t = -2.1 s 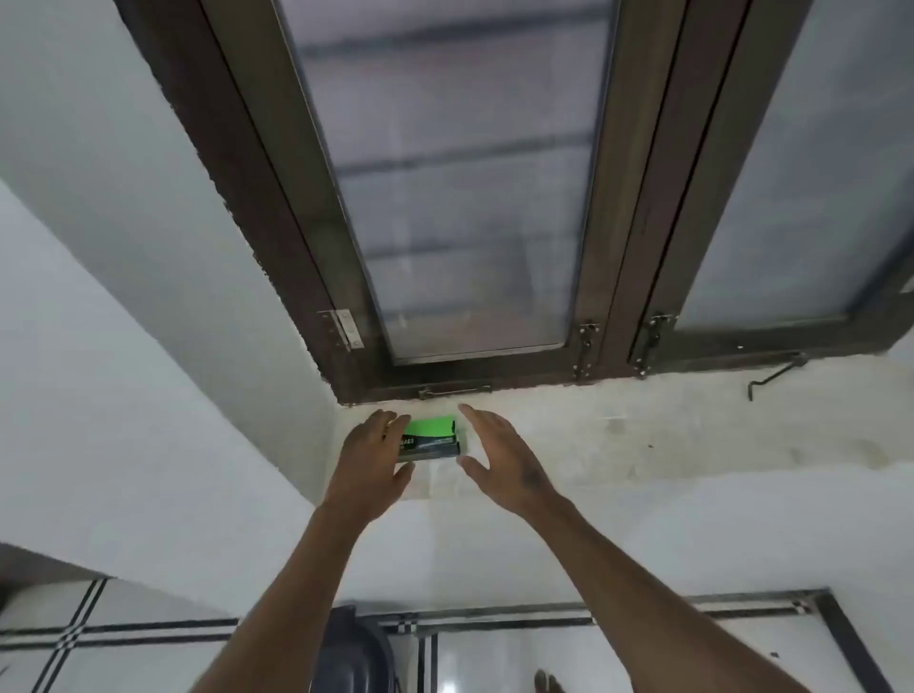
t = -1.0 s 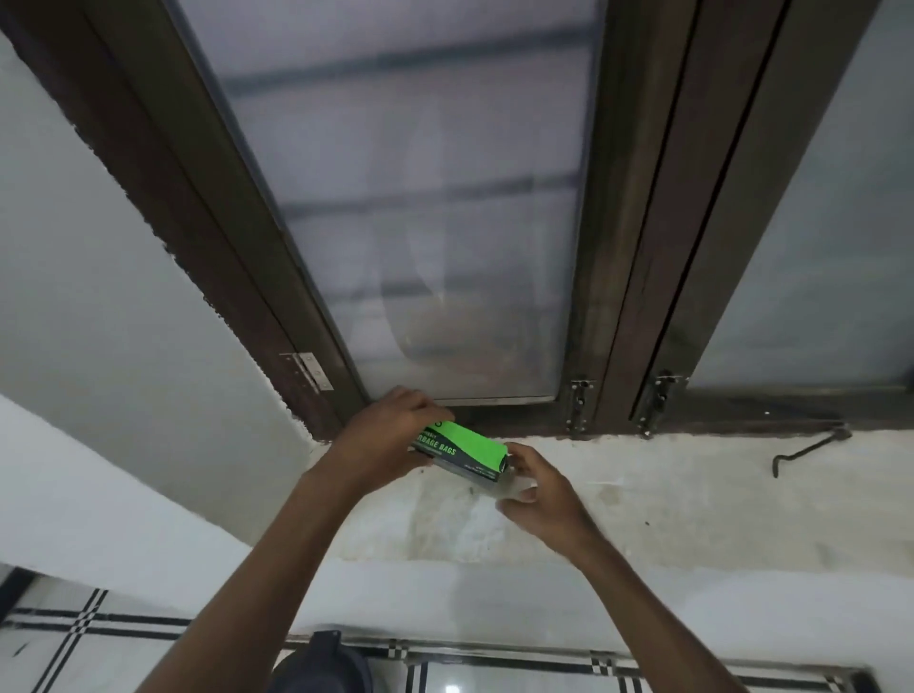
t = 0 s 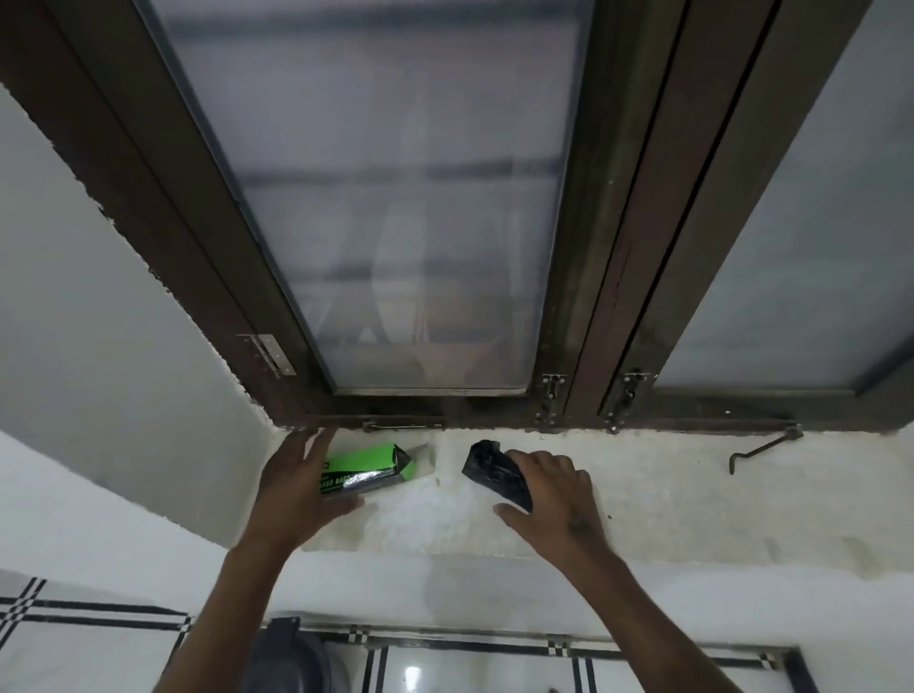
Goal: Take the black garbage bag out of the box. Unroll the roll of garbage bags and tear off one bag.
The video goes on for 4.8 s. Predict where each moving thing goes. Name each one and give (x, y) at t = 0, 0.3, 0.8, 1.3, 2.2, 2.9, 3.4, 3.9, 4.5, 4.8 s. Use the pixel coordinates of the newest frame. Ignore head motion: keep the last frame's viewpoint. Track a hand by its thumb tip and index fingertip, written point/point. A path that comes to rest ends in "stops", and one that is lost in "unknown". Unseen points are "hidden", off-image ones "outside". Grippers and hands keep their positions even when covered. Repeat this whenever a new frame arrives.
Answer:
roll of black garbage bags: (498, 476) (513, 484) (514, 488) (505, 478) (537, 490) (561, 487) (541, 478) (551, 484) (524, 470) (527, 475)
single black garbage bag: hidden hidden hidden (630, 469) (716, 503) (740, 516) (755, 502) (768, 508) (767, 494) (768, 495)
left hand: (357, 501)/(332, 432) (478, 511)/(478, 495) (502, 439)/(533, 460) (538, 457)/(529, 459) (564, 455)/(568, 467) (589, 469)/(592, 471) (569, 461)/(573, 457) (574, 467)/(573, 459) (548, 446)/(545, 442) (558, 464)/(553, 450)
right hand: (498, 500)/(508, 452) (509, 484)/(517, 473) (559, 466)/(547, 471) (734, 457)/(729, 450) (617, 458)/(635, 483) (629, 455)/(629, 424) (584, 473)/(592, 476) (623, 464)/(613, 474) (576, 473)/(575, 475) (576, 475)/(569, 477)

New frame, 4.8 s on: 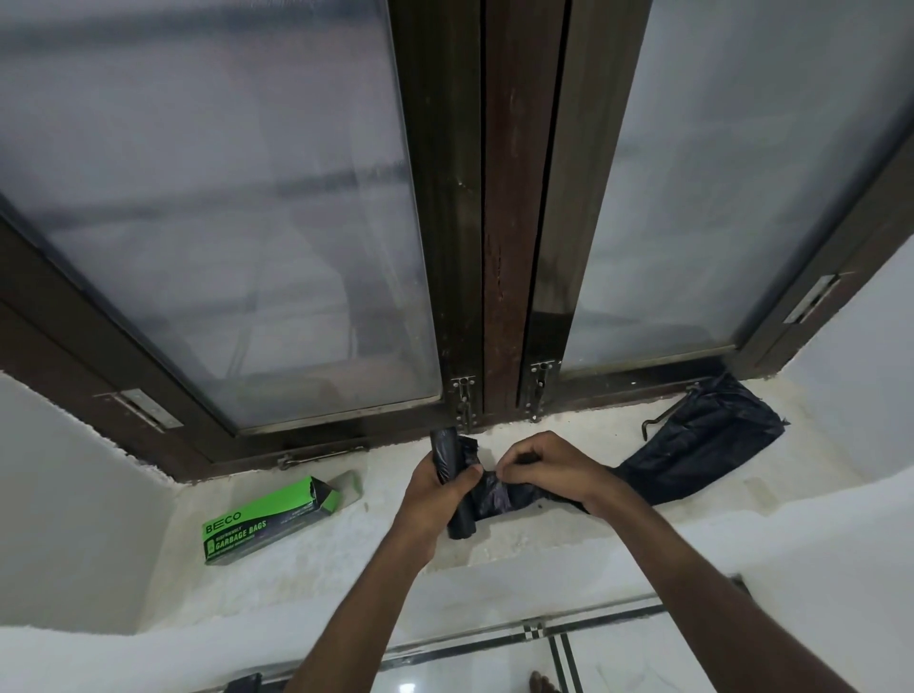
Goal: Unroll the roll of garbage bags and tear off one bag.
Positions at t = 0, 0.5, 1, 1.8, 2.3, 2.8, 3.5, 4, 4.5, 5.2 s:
roll of black garbage bags: (453, 483) (452, 481) (451, 481) (441, 475) (445, 482) (452, 476) (440, 468) (438, 471) (450, 472) (454, 469)
single black garbage bag: (671, 460) (663, 467) (661, 468) (663, 474) (662, 473) (660, 472) (660, 470) (663, 470) (661, 472) (648, 484)
left hand: (481, 466)/(475, 453) (481, 476)/(475, 452) (480, 475)/(472, 454) (467, 460)/(462, 449) (480, 476)/(466, 455) (479, 477)/(471, 446) (470, 458)/(460, 442) (469, 465)/(459, 445) (482, 453)/(477, 442) (480, 451)/(473, 442)
right hand: (500, 473)/(494, 476) (496, 473)/(492, 476) (491, 465)/(486, 472) (491, 468)/(488, 480) (487, 472)/(486, 486) (487, 477)/(487, 489) (481, 452)/(478, 465) (497, 477)/(488, 478) (485, 451)/(488, 471) (492, 449)/(478, 454)

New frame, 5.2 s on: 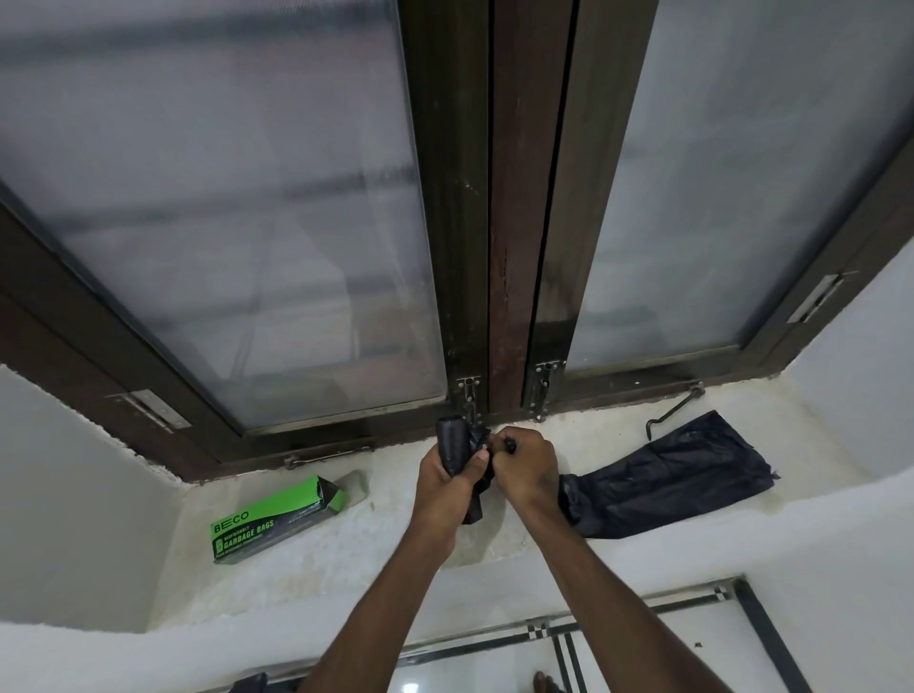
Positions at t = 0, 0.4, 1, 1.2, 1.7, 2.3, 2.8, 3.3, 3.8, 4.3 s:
roll of black garbage bags: (460, 469) (463, 468) (462, 468) (463, 470) (463, 470) (443, 463) (464, 469) (466, 471) (465, 473) (477, 478)
left hand: (486, 451)/(479, 441) (489, 451)/(482, 442) (486, 449)/(482, 440) (488, 451)/(484, 443) (488, 452)/(482, 443) (464, 440)/(461, 436) (489, 452)/(486, 439) (490, 451)/(488, 441) (490, 454)/(486, 446) (509, 462)/(499, 451)
right hand: (498, 449)/(483, 453) (504, 444)/(487, 442) (499, 430)/(489, 437) (499, 428)/(488, 446) (504, 421)/(496, 442) (493, 440)/(500, 463) (499, 428)/(493, 446) (503, 423)/(494, 436) (502, 423)/(493, 437) (537, 422)/(528, 436)

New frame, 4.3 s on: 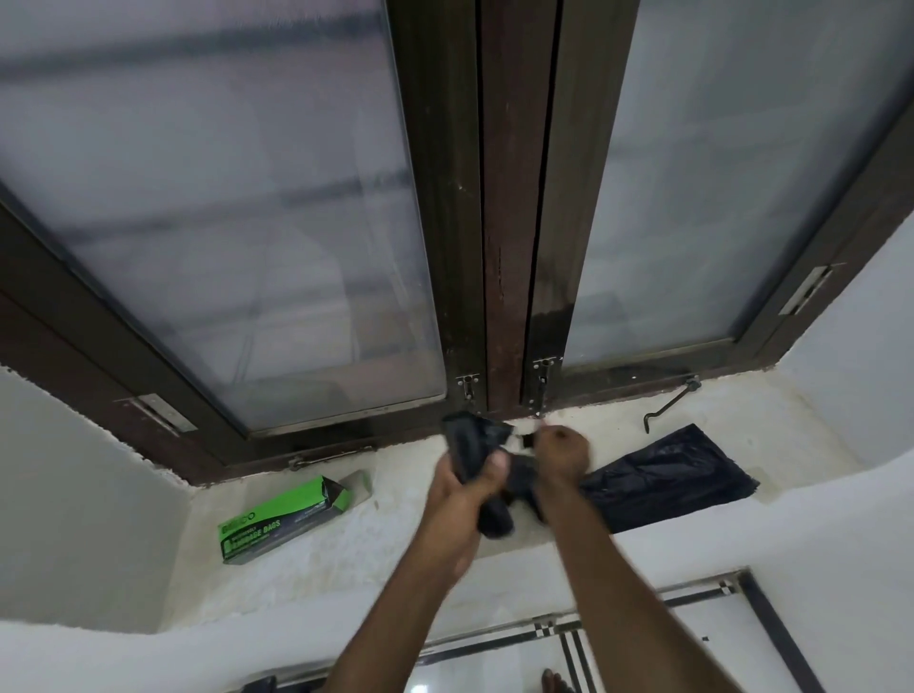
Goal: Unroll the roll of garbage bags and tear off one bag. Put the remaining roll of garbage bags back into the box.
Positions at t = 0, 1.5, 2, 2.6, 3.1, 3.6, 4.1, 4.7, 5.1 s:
roll of black garbage bags: (477, 473) (406, 458) (369, 492) (382, 470) (370, 475) (380, 508) (375, 483) (359, 507) hidden
single black garbage bag: (646, 483) (603, 502) stops
left hand: (507, 457)/(498, 447) (398, 436)/(414, 428) (340, 498)/(343, 486) (331, 501)/(325, 494) (334, 523)/(322, 470) (320, 532)/(319, 472) (334, 529)/(322, 474) (353, 531)/(342, 468) (354, 530)/(356, 492)
right hand: (536, 418)/(527, 433) (418, 482)/(417, 456) (398, 489)/(396, 484) (386, 468)/(400, 443) (377, 479)/(380, 450) (390, 506)/(390, 485) (383, 488)/(389, 472) (389, 487)/(388, 460) (369, 535)/(367, 469)

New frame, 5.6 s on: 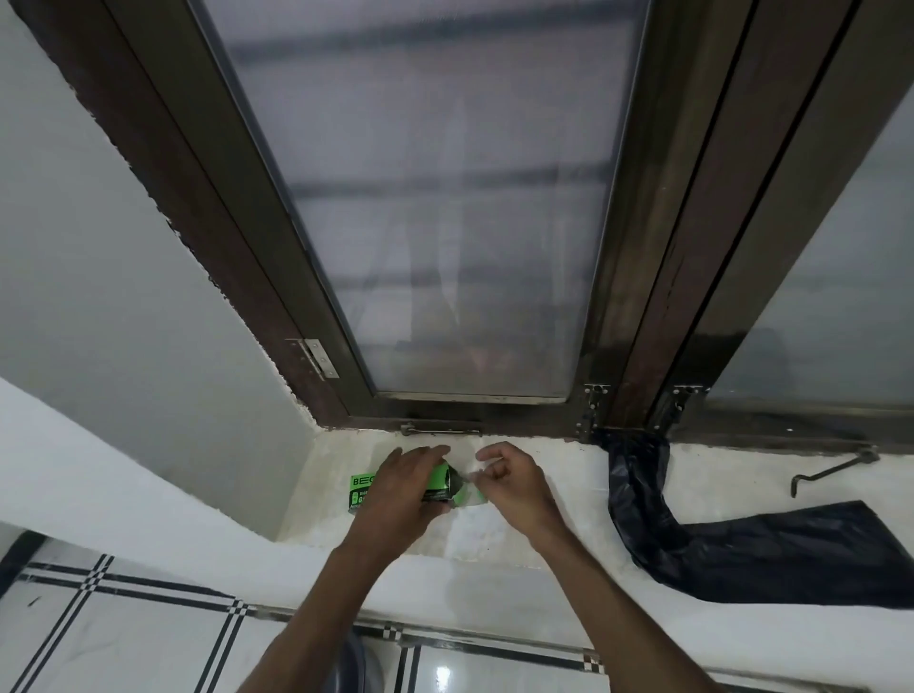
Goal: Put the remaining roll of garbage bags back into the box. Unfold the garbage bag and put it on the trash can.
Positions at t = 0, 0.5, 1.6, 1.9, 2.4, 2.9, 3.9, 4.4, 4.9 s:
green and black garbage bag box: (404, 487) (400, 489) (397, 492) (392, 492) (361, 482) stops
single black garbage bag: (731, 560) (731, 560) (731, 560) (731, 560) (731, 560) (733, 550) outside outside hidden
left hand: (451, 506)/(448, 451) (443, 525)/(434, 473) (442, 528)/(433, 474) (437, 521)/(428, 471) (405, 517)/(400, 450) (652, 533)/(663, 530) outside outside outside
right hand: (475, 474)/(476, 463) (470, 484)/(470, 481) (451, 496)/(442, 476) (448, 500)/(460, 463) (429, 496)/(434, 447) (779, 572)/(768, 535) outside outside outside

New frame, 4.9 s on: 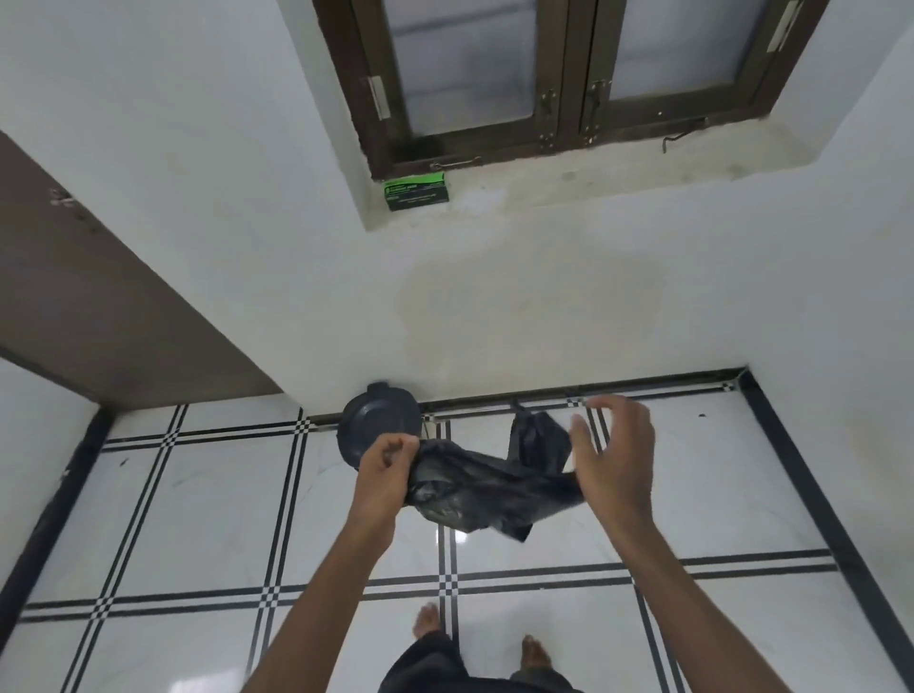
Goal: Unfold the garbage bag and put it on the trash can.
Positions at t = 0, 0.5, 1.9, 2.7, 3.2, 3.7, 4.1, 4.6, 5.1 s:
single black garbage bag: (494, 481) (343, 516) (261, 385) (275, 366) (289, 313) (236, 247) (294, 403) (253, 322) (212, 367)
left hand: (414, 438)/(421, 442) (300, 454)/(307, 464) (228, 335)/(229, 344) (218, 378)/(205, 379) (200, 341)/(213, 338) (115, 261)/(106, 245) (202, 441)/(205, 443) (161, 395)/(160, 379) (117, 370)/(114, 367)
right hand: (577, 420)/(586, 408) (395, 471)/(375, 465) (292, 369)/(284, 370) (321, 337)/(319, 332) (369, 293)/(375, 287) (358, 249)/(357, 237) (382, 360)/(384, 358) (353, 333)/(348, 305) (312, 319)/(310, 307)

